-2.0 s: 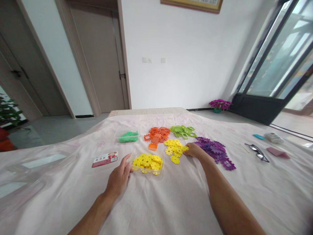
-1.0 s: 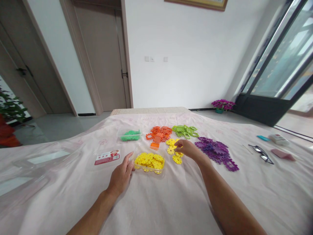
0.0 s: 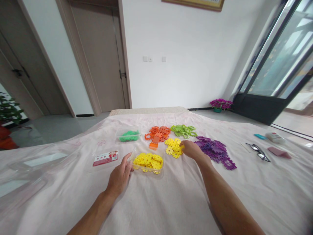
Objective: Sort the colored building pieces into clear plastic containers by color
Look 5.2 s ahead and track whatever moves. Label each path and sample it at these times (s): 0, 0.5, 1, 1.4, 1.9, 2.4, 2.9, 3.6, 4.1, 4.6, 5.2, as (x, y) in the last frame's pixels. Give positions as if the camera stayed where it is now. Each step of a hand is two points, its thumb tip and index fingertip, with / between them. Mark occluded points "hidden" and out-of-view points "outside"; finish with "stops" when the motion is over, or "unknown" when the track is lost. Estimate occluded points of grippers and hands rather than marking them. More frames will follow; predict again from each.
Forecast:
yellow building piece: (179, 149) (160, 148) hidden hidden hidden hidden hidden hidden hidden hidden hidden
yellow building piece: hidden hidden hidden hidden (175, 146) (172, 142) (156, 145) hidden hidden hidden hidden
right hand: (185, 150)/(180, 147) (161, 148)/(159, 144) (179, 153)/(176, 143) (180, 152)/(175, 150) (181, 151)/(175, 150) (178, 144)/(177, 146) (159, 148)/(158, 150) (172, 156)/(174, 148) (178, 155)/(177, 152) (178, 153)/(178, 151) (169, 149)/(173, 149)

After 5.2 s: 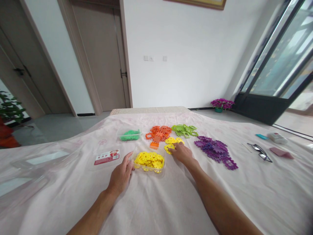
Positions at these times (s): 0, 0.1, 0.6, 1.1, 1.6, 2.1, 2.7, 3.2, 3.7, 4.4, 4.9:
small bunch of yellow building pieces: (169, 148) (169, 148) (169, 150) (168, 150) (167, 151) (167, 152) (166, 152) (166, 152) (165, 151) (160, 155) hidden
right hand: (170, 149)/(174, 148) (170, 149)/(174, 147) (172, 151)/(174, 149) (171, 153)/(172, 149) (171, 154)/(171, 150) (170, 156)/(172, 152) (170, 156)/(170, 151) (170, 156)/(170, 151) (168, 152)/(166, 151) (158, 149)/(158, 149) (165, 155)/(161, 152)

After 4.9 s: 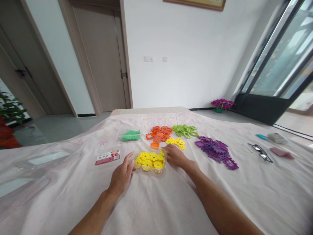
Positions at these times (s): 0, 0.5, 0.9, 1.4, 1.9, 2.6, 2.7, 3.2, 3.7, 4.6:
small bunch of yellow building pieces: hidden hidden hidden (177, 142) (175, 142) (177, 144) (176, 144) (159, 147) hidden hidden
right hand: (165, 156)/(162, 153) (170, 144)/(169, 150) (170, 142)/(166, 142) (179, 146)/(181, 142) (176, 148)/(176, 146) (181, 141)/(178, 141) (178, 140)/(176, 140) (162, 145)/(158, 145) (179, 149)/(179, 143) (182, 144)/(182, 140)

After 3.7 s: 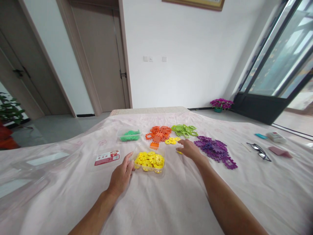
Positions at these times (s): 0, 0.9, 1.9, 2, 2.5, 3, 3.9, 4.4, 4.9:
yellow building piece: (177, 139) (180, 141) (181, 139) (182, 139) (155, 152) hidden hidden hidden hidden
left hand: (132, 161)/(132, 154) (132, 161)/(132, 154) (138, 164)/(135, 152) stops
right hand: (178, 149)/(178, 143) (181, 143)/(181, 140) (181, 140)/(182, 139) (181, 138)/(182, 138) (158, 144)/(156, 141) (172, 146)/(173, 138) (171, 143)/(170, 144) (172, 140)/(170, 139) (169, 143)/(166, 140)

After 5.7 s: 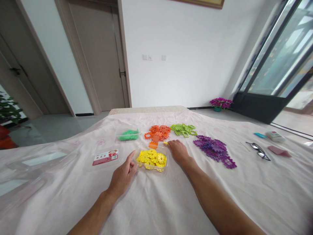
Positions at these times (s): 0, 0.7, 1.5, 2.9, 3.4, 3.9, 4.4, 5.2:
yellow building piece: (166, 144) (170, 140) (164, 146) (163, 150) (162, 149) (164, 146) (159, 146) hidden
right hand: (169, 145)/(169, 147) (174, 138)/(171, 139) (167, 145)/(165, 148) (164, 152)/(162, 148) (162, 152)/(162, 147) (166, 149)/(166, 147) (160, 147)/(162, 144) (159, 151)/(158, 147)

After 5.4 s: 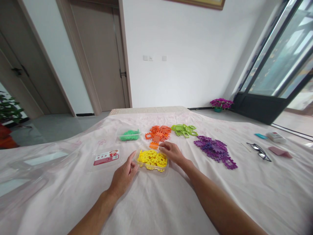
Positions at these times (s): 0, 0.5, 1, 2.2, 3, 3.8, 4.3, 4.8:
clear plastic lid with red and white label: (106, 157) (106, 157) (104, 156) (122, 162) (154, 156) stops
clear plastic container of yellow pieces: (153, 161) (153, 161) (153, 161) (157, 160) (155, 164) stops
left hand: (137, 165)/(135, 152) (129, 164)/(130, 152) (121, 162)/(120, 154) (135, 162)/(133, 167) (168, 164)/(165, 168) (139, 157)/(138, 153) stops
right hand: (160, 149)/(159, 149) (167, 143)/(164, 147) (165, 145)/(163, 148) (169, 143)/(166, 145) (162, 147)/(159, 150) (162, 146)/(162, 151) stops

